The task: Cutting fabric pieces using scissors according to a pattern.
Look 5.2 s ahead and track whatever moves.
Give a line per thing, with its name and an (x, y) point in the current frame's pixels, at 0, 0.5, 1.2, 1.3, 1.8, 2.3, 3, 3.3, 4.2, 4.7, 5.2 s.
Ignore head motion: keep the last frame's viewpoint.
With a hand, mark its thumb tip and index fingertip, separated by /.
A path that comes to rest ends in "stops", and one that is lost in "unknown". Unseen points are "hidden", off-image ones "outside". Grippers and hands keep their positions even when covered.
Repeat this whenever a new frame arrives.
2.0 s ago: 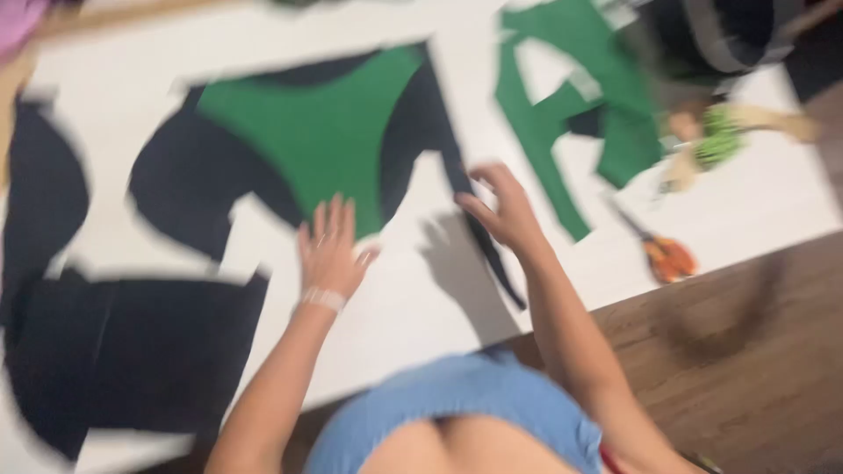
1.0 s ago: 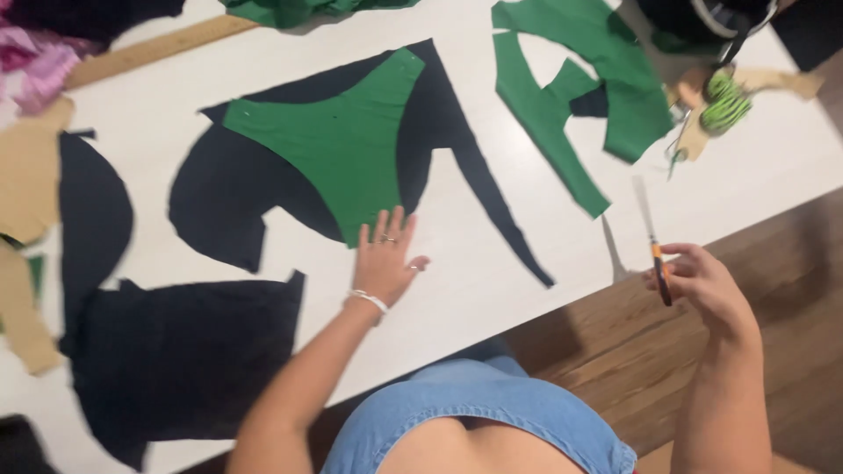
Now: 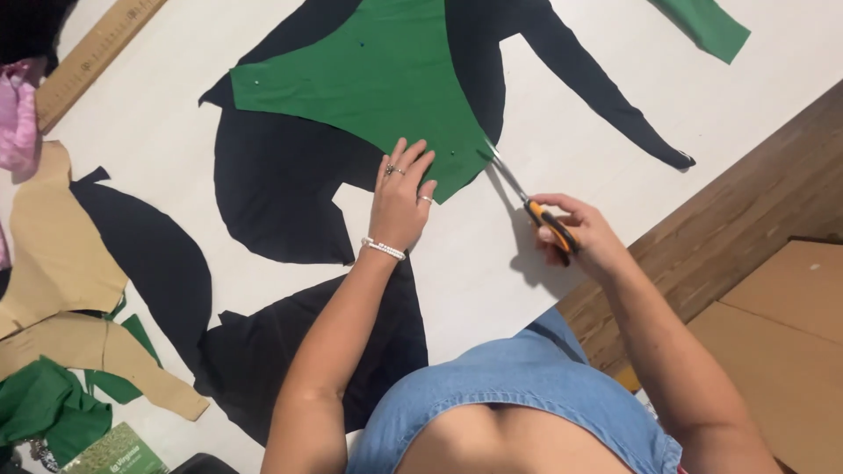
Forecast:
orange and black scissors: (532, 208) (533, 195) (525, 187) (522, 185) (511, 179) (497, 171) (480, 154) (477, 155) (462, 128) (453, 110) (445, 88)
left hand: (433, 181)/(432, 155) (435, 178)/(435, 159) (460, 178)/(460, 153) (460, 178)/(460, 153) (457, 172)/(457, 149) (410, 69)/(408, 45) (412, 78)/(408, 51) (413, 77)/(408, 50) (419, 80)/(408, 48) (418, 81)/(408, 48) (409, 73)/(409, 47)
right hand: (538, 236)/(532, 202) (540, 228)/(536, 193) (530, 219)/(527, 186) (528, 218)/(525, 185) (515, 213)/(514, 179) (507, 209)/(502, 174) (488, 188)/(491, 160) (486, 190)/(487, 159) (463, 159)/(474, 130) (455, 140)/(469, 115) (443, 111)/(458, 93)

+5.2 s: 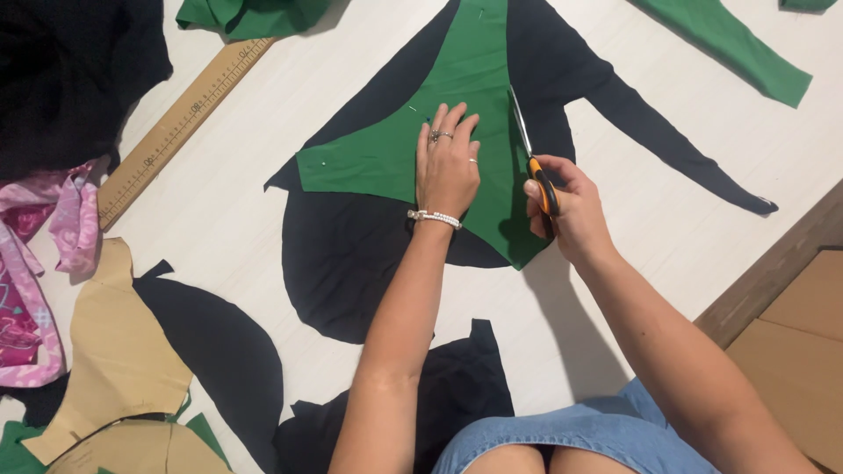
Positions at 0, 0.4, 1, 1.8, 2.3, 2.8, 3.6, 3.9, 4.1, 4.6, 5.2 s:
orange and black scissors: (533, 165) (529, 152) (520, 137) (511, 112) (508, 93) (504, 83) (505, 58) (510, 50) (544, 49) (560, 1) outside
left hand: (477, 144)/(476, 119) (469, 141)/(476, 116) (467, 140)/(475, 115) (453, 147)/(468, 109) (448, 157)/(463, 105) (449, 157)/(453, 98) (449, 157)/(453, 100) (450, 154)/(458, 100) (464, 147)/(466, 110) (478, 118)/(474, 96) (492, 31)/(469, 8)
right hand: (524, 183)/(533, 161) (519, 170)/(527, 151) (507, 155)/(519, 136) (498, 122)/(508, 108) (494, 105)/(506, 91) (490, 93)/(504, 79) (491, 64)/(505, 54) (496, 58)/(509, 46) (546, 55)/(545, 49) (580, 14)/(557, 1) (582, 6)/outside

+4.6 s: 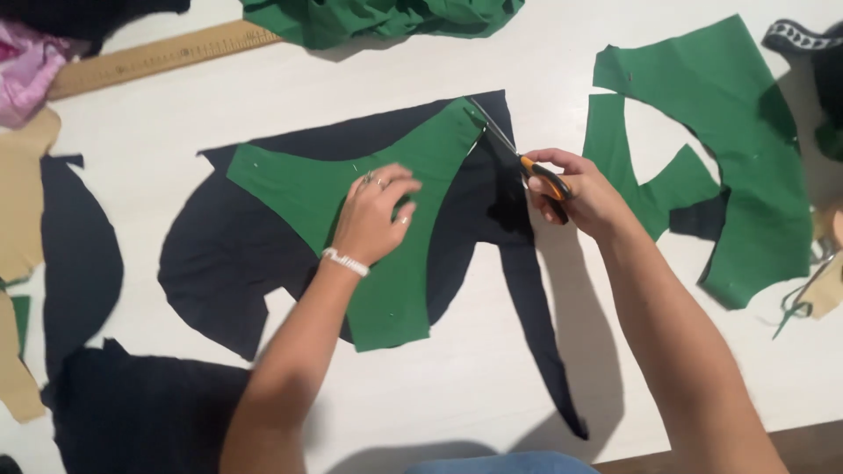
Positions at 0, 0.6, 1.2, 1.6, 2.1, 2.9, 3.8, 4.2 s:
orange and black scissors: (526, 162) (534, 155) (528, 146) (526, 144) (522, 144) (616, 215) (506, 353) (496, 330)
black fabric offcut with long tail: (510, 226) (510, 226) (510, 226) (510, 226) (510, 226) (568, 214) (548, 225) (548, 225)
left hand: (410, 208)/(417, 189) (470, 145)/(460, 117) (471, 145)/(456, 111) (473, 146)/(456, 112) (472, 144)/(455, 110) (329, 342)/(341, 320) (343, 365)/(360, 343) (376, 399)/(372, 377)
right hand: (531, 183)/(527, 159) (540, 178)/(534, 153) (537, 171)/(530, 146) (531, 168)/(524, 142) (531, 173)/(520, 143) (615, 223)/(617, 188) (520, 375)/(507, 344) (528, 348)/(499, 328)

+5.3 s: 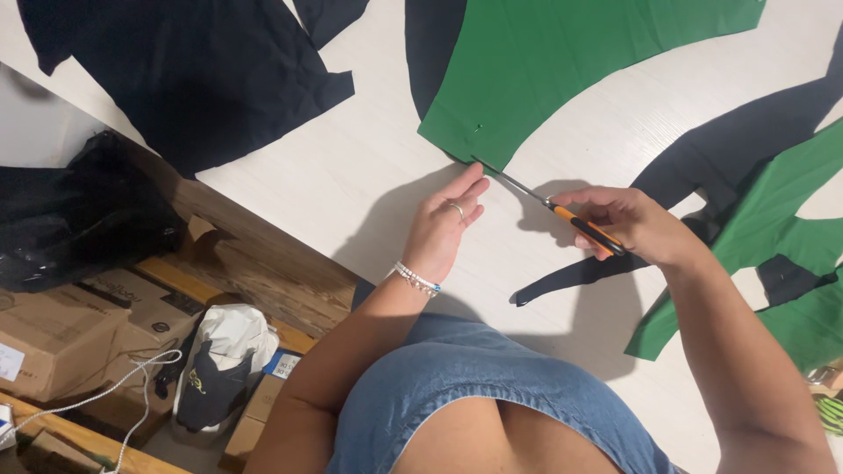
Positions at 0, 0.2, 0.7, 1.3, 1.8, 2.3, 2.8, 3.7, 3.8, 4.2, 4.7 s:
orange and black scissors: (557, 209) (556, 209) (540, 201) (535, 198) (533, 196) (533, 199) (535, 196) (532, 194) (531, 194) (528, 194) (520, 192)
left hand: (473, 200)/(477, 166) (473, 202)/(477, 166) (472, 209)/(478, 167) (471, 210)/(478, 169) (454, 124)/(468, 114) (475, 118)/(471, 122) (436, 102)/(446, 103) (455, 191)/(454, 167) (432, 173)/(435, 161) (450, 151)/(454, 161) (447, 154)/(455, 165)
right hand: (578, 244)/(557, 206) (578, 245)/(559, 208) (558, 235)/(538, 196) (554, 232)/(533, 196) (552, 231)/(532, 192) (549, 224)/(524, 193) (561, 226)/(529, 192) (551, 226)/(531, 190) (550, 227)/(529, 191) (550, 227)/(529, 189) (536, 223)/(516, 188)

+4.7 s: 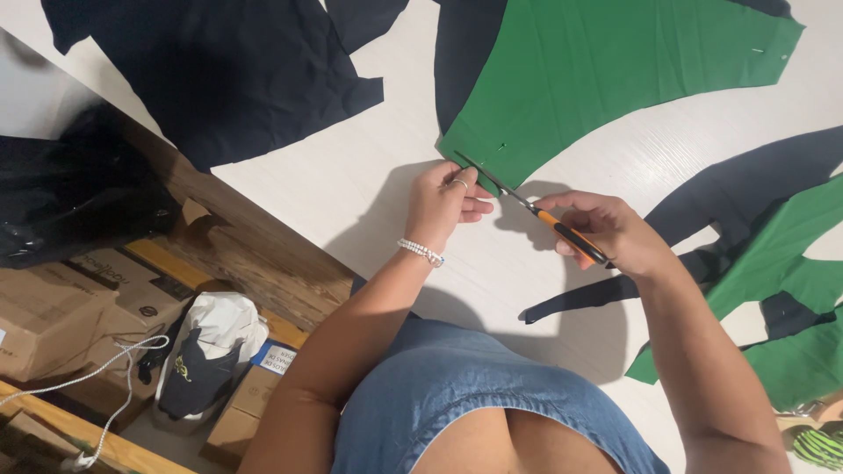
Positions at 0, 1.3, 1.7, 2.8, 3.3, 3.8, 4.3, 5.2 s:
orange and black scissors: (543, 215) (516, 196) (515, 197) (360, 323) (379, 295) (396, 296) (398, 272) (393, 204)
thin green fabric strip: (482, 180) (472, 170) (473, 173) (598, 245) stops
left hand: (473, 171)/(479, 182) (473, 171)/(481, 182) (473, 172)/(480, 183) (442, 109)/(475, 106) (413, 74)/(416, 79) (378, 58)/(406, 96) (348, 4)/(382, 36) (350, 29)/(376, 51)
right hand: (557, 248)/(538, 210) (532, 228)/(512, 191) (530, 231)/(513, 195) (336, 359)/(369, 313) (339, 297)/(394, 290) (360, 292)/(410, 296) (360, 277)/(409, 274) (372, 222)/(406, 205)

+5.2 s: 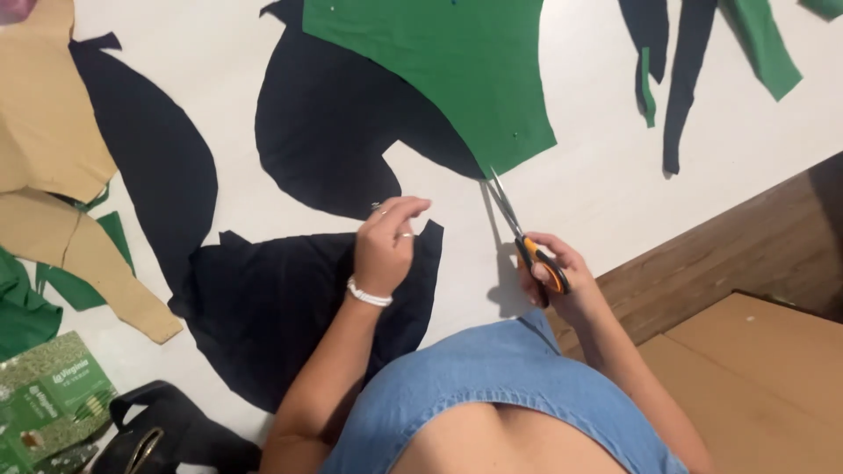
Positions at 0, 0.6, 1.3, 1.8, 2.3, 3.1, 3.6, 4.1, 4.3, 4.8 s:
orange and black scissors: (524, 244) (526, 234) (529, 235) (528, 225) (527, 218) (523, 203) (517, 188) (515, 174) (516, 166) (508, 153)
left hand: (405, 212)/(430, 200) (474, 210)/(485, 183) (479, 207)/(487, 179) (477, 207)/(488, 182) (473, 207)/(490, 182) (470, 207)/(491, 184) (471, 208)/(490, 185) (471, 215)/(490, 188) (470, 214)/(489, 189) (441, 142)/(459, 121)
right hand: (533, 265)/(528, 234) (527, 266)/(525, 227) (531, 265)/(528, 227) (537, 251)/(525, 218) (533, 246)/(525, 212) (531, 229)/(519, 195) (525, 215)/(513, 183) (527, 200)/(512, 167) (531, 188)/(514, 161) (523, 175)/(507, 149)

